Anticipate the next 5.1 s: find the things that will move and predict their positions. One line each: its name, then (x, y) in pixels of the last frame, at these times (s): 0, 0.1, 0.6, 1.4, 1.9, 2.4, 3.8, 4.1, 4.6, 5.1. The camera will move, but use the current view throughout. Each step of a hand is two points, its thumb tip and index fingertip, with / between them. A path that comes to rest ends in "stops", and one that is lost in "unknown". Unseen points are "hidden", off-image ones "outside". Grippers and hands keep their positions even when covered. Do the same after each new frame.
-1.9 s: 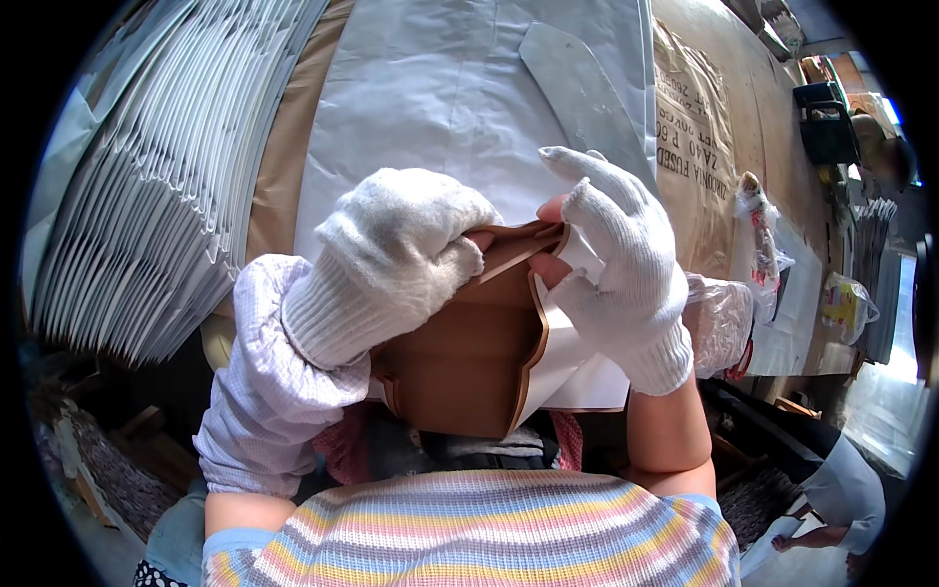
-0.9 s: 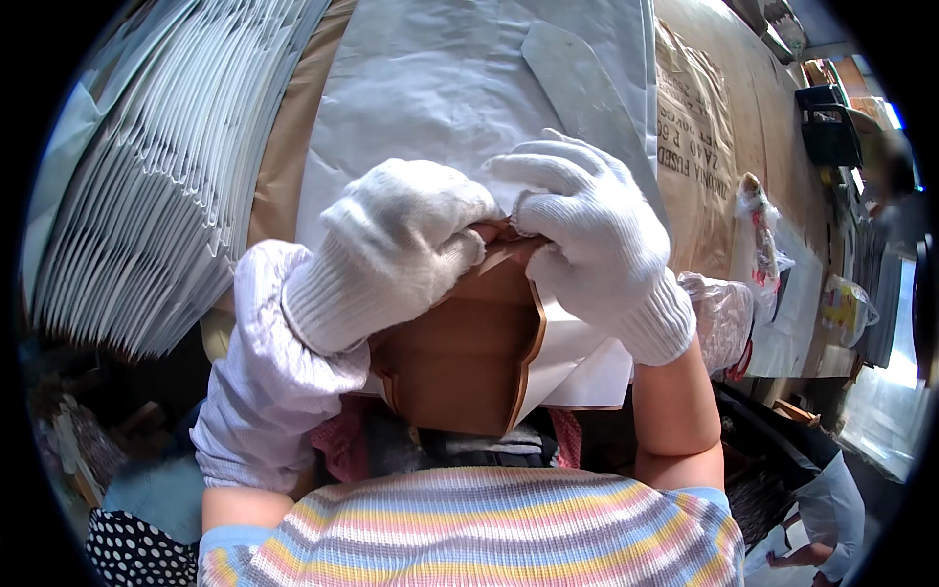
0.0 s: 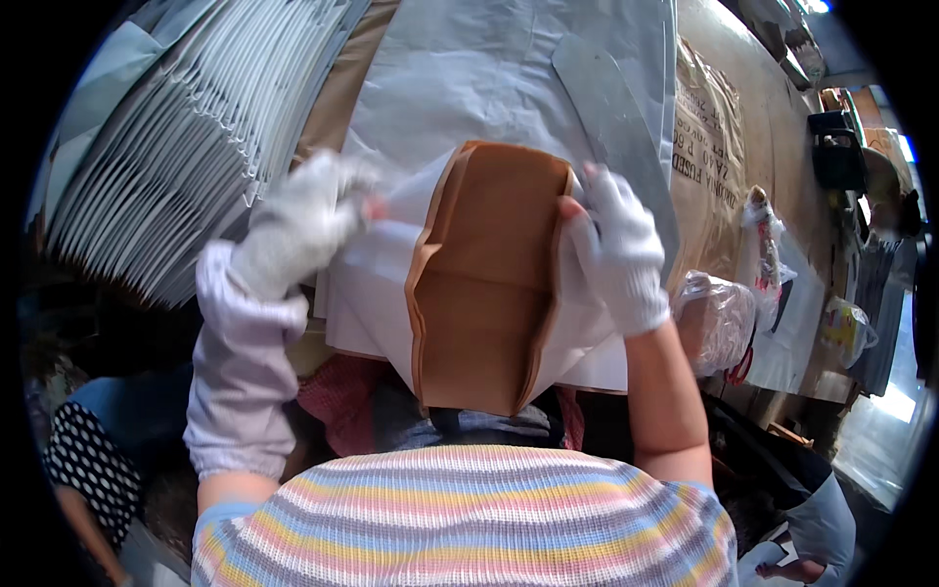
white paper sack with brown lining: (484, 191) (475, 184) hidden (117, 73) stops
white paper sack with brown lining: hidden hidden (485, 162) (485, 162) (502, 175) (497, 177) (512, 144) (507, 142) (508, 154) (509, 158)
left hand: (373, 199)/(376, 176) (332, 256)/(339, 234) unknown
right hand: (579, 213)/(591, 181) (595, 259)/(604, 219) (396, 24)/outside (551, 270)/(574, 226) (633, 280)/(646, 262) (616, 299)/(624, 300) (507, 232)/(518, 168) (640, 262)/(659, 252) (566, 245)/(584, 190) (554, 250)/(586, 188)

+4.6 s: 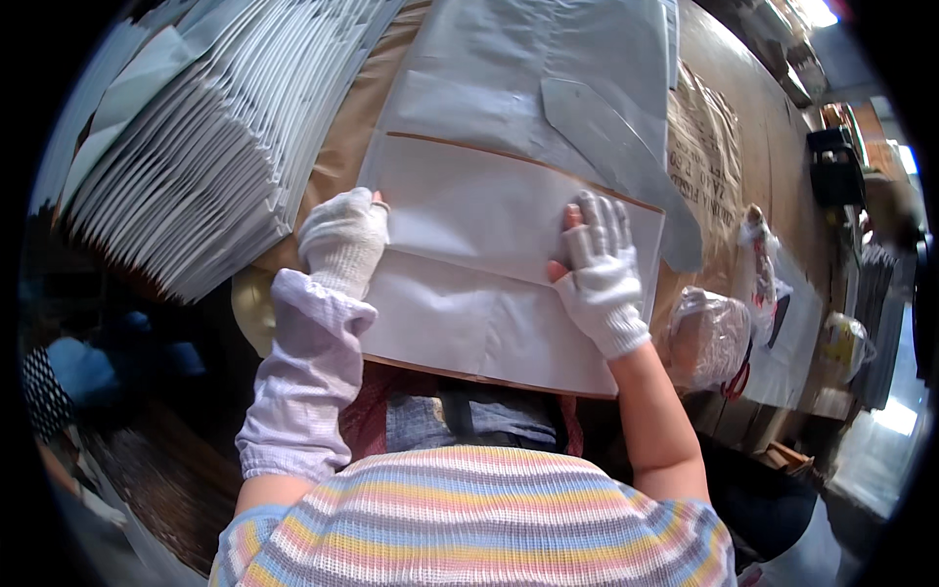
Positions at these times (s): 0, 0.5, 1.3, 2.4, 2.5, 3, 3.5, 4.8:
white paper sack with brown lining: (521, 176) (521, 180) (528, 165) (521, 173) (520, 176) (514, 189) (504, 198) (509, 180)
left hand: (380, 197)/(362, 210) (439, 267)/(450, 183) (470, 292)/(482, 196) (555, 314)/(566, 282) (532, 311)/(535, 276) (540, 218)/(548, 168) (353, 212)/(392, 196) (427, 278)/(421, 205)
right hand: (572, 265)/(591, 213) (561, 269)/(593, 212) (552, 331)/(581, 277) (607, 309)/(613, 255) (576, 308)/(608, 250) (566, 293)/(595, 247) (521, 284)/(555, 218) (500, 206)/(503, 170)

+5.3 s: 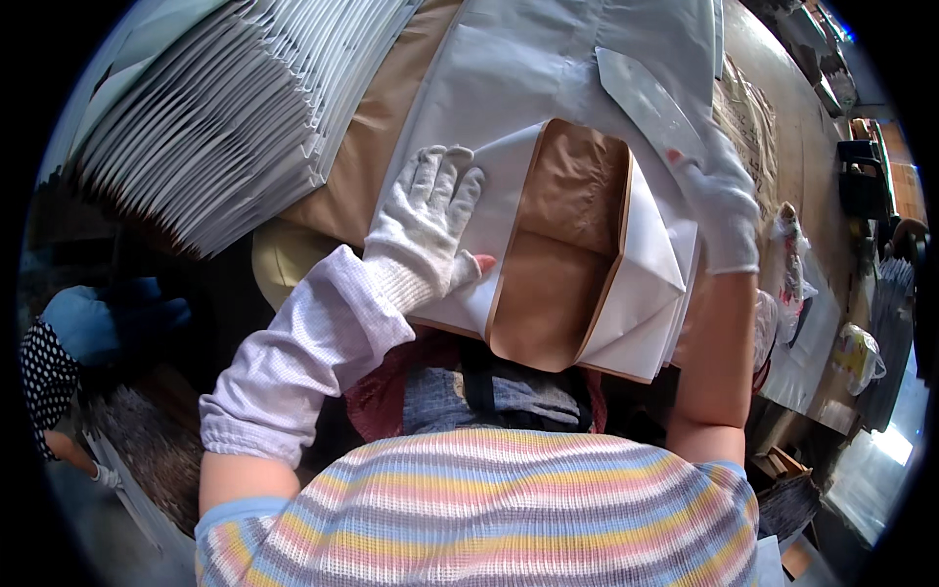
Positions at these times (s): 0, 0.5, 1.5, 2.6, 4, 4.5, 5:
white paper sack with brown lining: (550, 154) (552, 126) (543, 128) (541, 130) (571, 147) (574, 129) (572, 137)
flat grey metal plate: (660, 120) (545, 255) (557, 217) (520, 228) (544, 238) (557, 201) (688, 146)
left hand: (486, 259)/(477, 172) (499, 236)/(489, 172) (405, 191)/(401, 181) (455, 280)/(469, 228) (464, 252)/(460, 246) (485, 193)/(483, 126) (511, 285)/(558, 211)
right hand: (663, 161)/(684, 142) (644, 243)/(645, 232) (633, 223)/(635, 220) (603, 214)/(605, 205) (608, 305)/(610, 291) (603, 228)/(637, 204) (579, 279)/(575, 231)

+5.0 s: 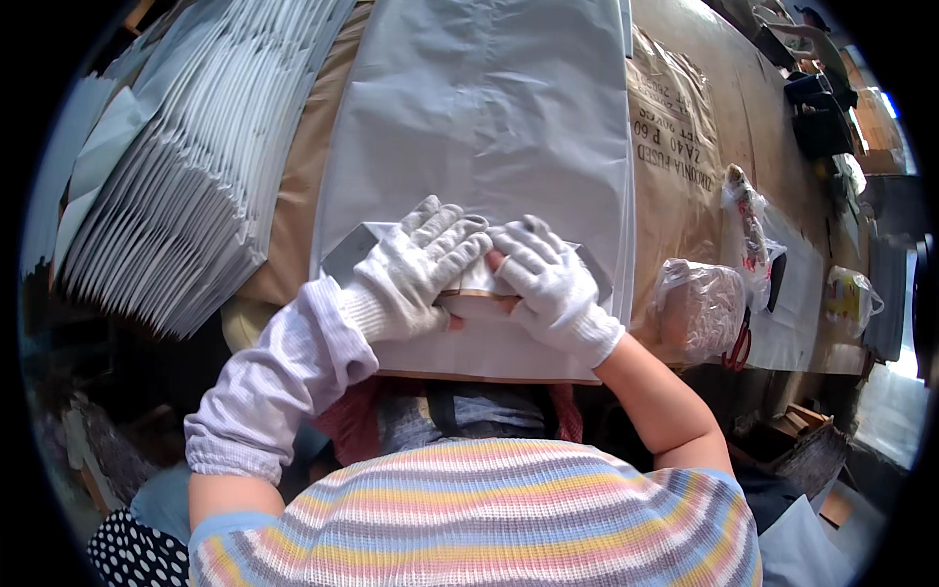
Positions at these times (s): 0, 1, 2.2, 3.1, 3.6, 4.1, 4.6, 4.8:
white paper sack with brown lining: (477, 161) (479, 168) (472, 164) (468, 163) (468, 166) (468, 164) (465, 153) (458, 154)
left hand: (449, 317)/(477, 238) (444, 313)/(465, 235) (424, 216)/(407, 160) (424, 215)/(409, 165) (432, 214)/(410, 167) (427, 214)/(412, 168) (432, 215)/(421, 169) (425, 223)/(420, 162)
right hand: (514, 297)/(497, 253) (500, 317)/(489, 246) (434, 198)/(425, 196) (429, 190)/(417, 191) (427, 192)/(418, 191) (428, 197)/(414, 197) (414, 196)/(413, 198) (416, 196)/(412, 203)

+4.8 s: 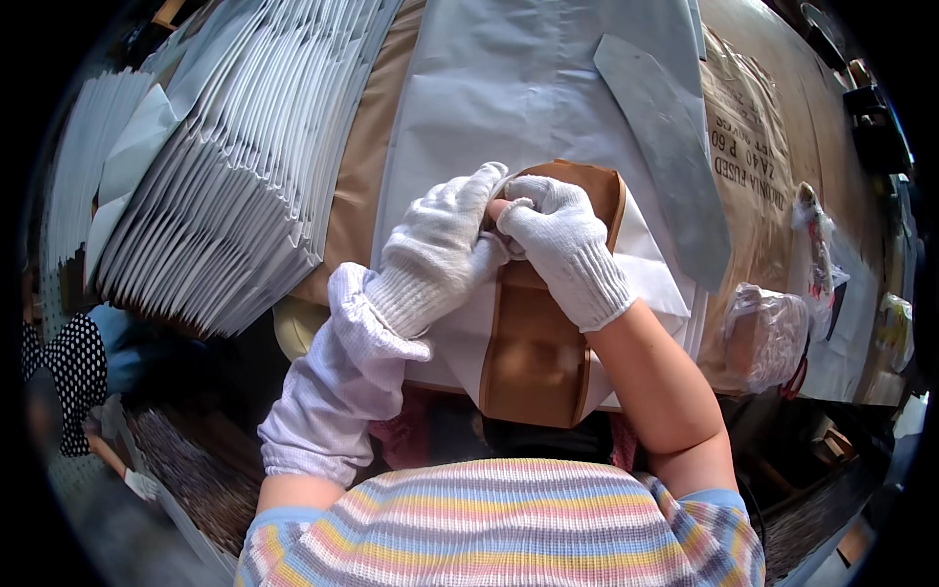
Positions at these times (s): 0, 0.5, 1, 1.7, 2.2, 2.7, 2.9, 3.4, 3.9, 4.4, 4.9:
white paper sack with brown lining: (536, 161) (544, 166) (555, 191) (561, 187) (565, 189) (567, 189) (565, 182) (558, 187) (565, 200) (510, 163) (94, 98)
left hand: (498, 234)/(494, 168) (507, 221)/(509, 178) (515, 229)/(555, 182) (531, 214)/(553, 201) (538, 219)/(558, 202) (539, 228)/(558, 209) (541, 226)/(561, 206) (563, 209)/(570, 196) (554, 180)/(558, 171) (388, 257)/(395, 247) unknown
right hand: (490, 205)/(484, 211) (493, 233)/(497, 237) (487, 268)/(485, 260) (564, 297)/(568, 266) (605, 251)/(622, 218) (601, 244)/(613, 217) (597, 236)/(602, 214) (597, 222)/(594, 207) (567, 298)/(547, 282) (663, 304)/(663, 284) (247, 51)/(257, 17)

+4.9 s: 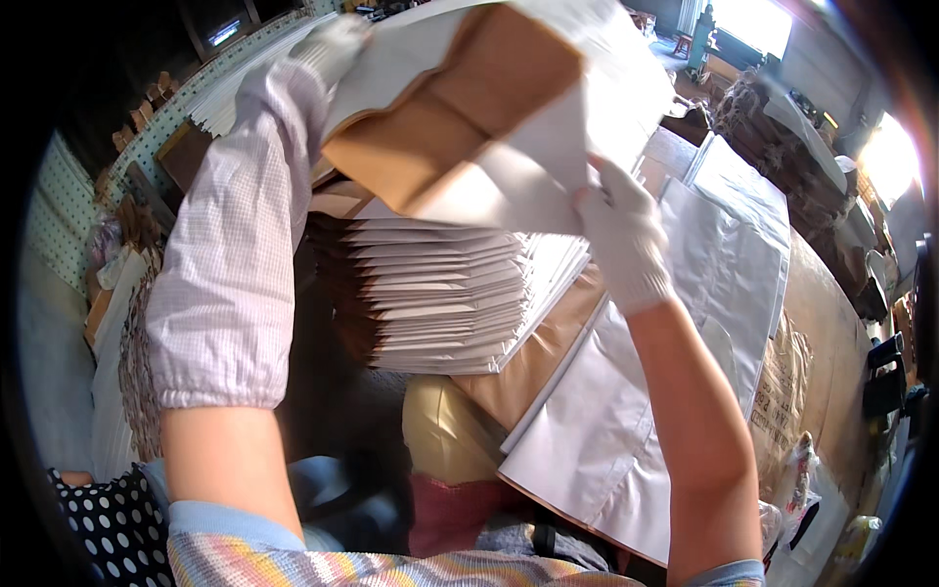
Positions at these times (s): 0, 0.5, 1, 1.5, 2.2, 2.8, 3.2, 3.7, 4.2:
white paper sack with brown lining: (491, 88) (535, 163) stops
white paper sack with brown lining: (638, 382) (638, 382) (638, 382) (638, 382) (638, 382) (680, 418) (679, 409) (667, 380) (666, 387)
left hand: (379, 42)/(382, 42) (293, 161)/(299, 143) (589, 496)/(609, 484) (588, 504)/(608, 492) (583, 516)/(606, 506) (530, 378)/(571, 372) (550, 394)/(556, 390) (556, 375)/(539, 380) (549, 369)/(533, 368)
right hand: (591, 203)/(595, 175) (549, 361)/(553, 327) (674, 482)/(680, 473) (695, 489)/(716, 485) (689, 494)/(707, 489) (687, 503)/(694, 506) (704, 501)/(704, 494) (702, 484)/(708, 479) (657, 461)/(685, 424)

